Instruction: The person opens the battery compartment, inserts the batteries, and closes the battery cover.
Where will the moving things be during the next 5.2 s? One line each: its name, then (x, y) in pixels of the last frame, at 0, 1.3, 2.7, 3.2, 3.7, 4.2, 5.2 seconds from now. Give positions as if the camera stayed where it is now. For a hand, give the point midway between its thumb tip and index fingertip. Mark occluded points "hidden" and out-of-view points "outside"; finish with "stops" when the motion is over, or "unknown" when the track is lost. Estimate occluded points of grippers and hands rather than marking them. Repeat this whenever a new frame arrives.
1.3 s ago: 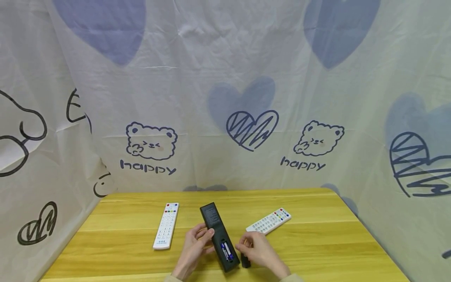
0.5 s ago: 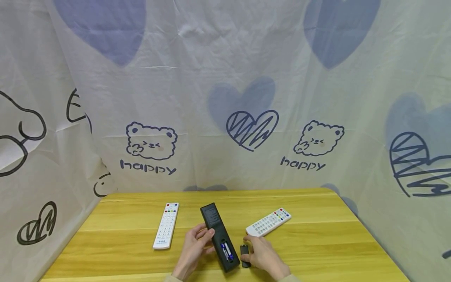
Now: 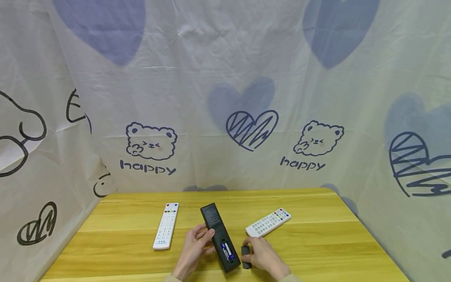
black battery cover: (246, 256) (240, 236) (227, 250) stops
right hand: (240, 246) (237, 225) (224, 236) (223, 239) stops

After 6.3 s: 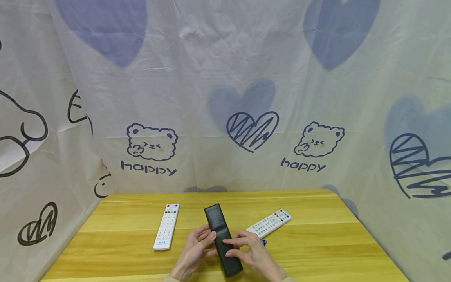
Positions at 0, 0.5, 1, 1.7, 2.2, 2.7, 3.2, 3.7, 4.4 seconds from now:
black remote control: (223, 240) (224, 241) (224, 241) (223, 241) (219, 235) (216, 229) (216, 227) (215, 225) (191, 223)
black battery cover: (229, 253) (230, 254) (230, 254) (229, 255) (226, 247) (224, 240) (225, 241) hidden hidden
left hand: (215, 223) (215, 224) (215, 224) (214, 224) (209, 221) (207, 218) (210, 217) (211, 215) (195, 214)
right hand: (223, 241) (224, 243) (224, 244) (221, 241) (220, 238) (221, 232) (220, 233) (219, 229) (233, 233)

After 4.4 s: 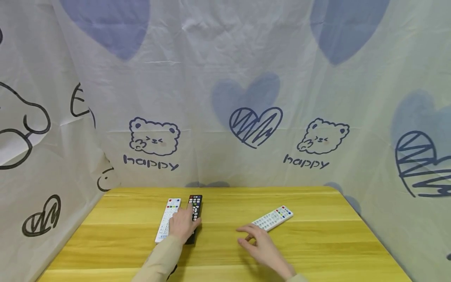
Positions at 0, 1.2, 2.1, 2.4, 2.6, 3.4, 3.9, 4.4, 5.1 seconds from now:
white remote control: (271, 220) (271, 220) (261, 218) (251, 217) (244, 218) (232, 221) (230, 213) (226, 210) (221, 218)
left hand: (197, 209) (250, 215) (251, 219) (243, 217) (240, 218) (231, 217) (229, 210) (224, 204) (219, 207)
right hand: (234, 229) (267, 215) (266, 217) (264, 217) (264, 218) (261, 219) (258, 219) stops

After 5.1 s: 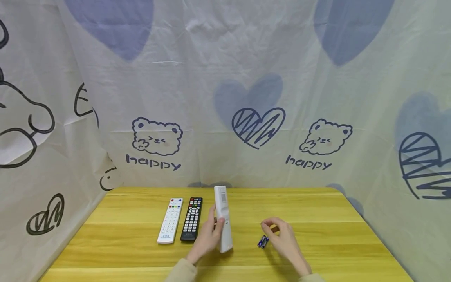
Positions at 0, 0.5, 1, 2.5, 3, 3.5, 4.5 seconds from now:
white remote control: (223, 219) (221, 223) (223, 229) (224, 230) stops
white battery cover: (228, 233) (227, 237) (230, 242) (231, 243) stops
left hand: (221, 207) (216, 212) (216, 216) (217, 218) stops
right hand: (258, 221) (256, 221) (246, 226) (226, 234) stops

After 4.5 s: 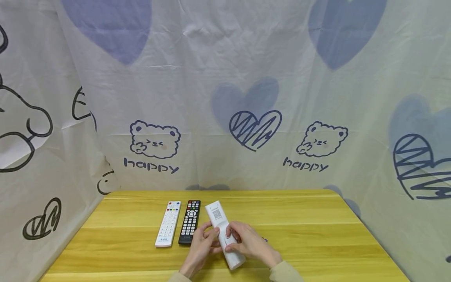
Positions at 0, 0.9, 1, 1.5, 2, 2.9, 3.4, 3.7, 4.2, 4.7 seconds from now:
white battery cover: (232, 245) (234, 246) (235, 246) (236, 244) (256, 238) (286, 238) (287, 244) stops
right hand: (226, 238) (228, 237) (229, 237) (232, 236) (250, 227) (279, 227) (281, 234) (281, 235) (273, 231) (257, 235)

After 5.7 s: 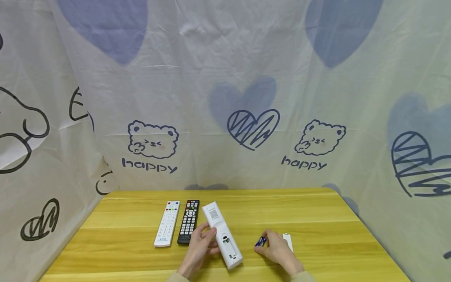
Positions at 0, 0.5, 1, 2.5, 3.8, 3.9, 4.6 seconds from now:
blue battery: (263, 243) (263, 243) (265, 243) (262, 234) (247, 229) (244, 230) (234, 242)
right hand: (255, 238) (256, 238) (257, 240) (257, 228) (246, 225) (244, 227) (234, 240)

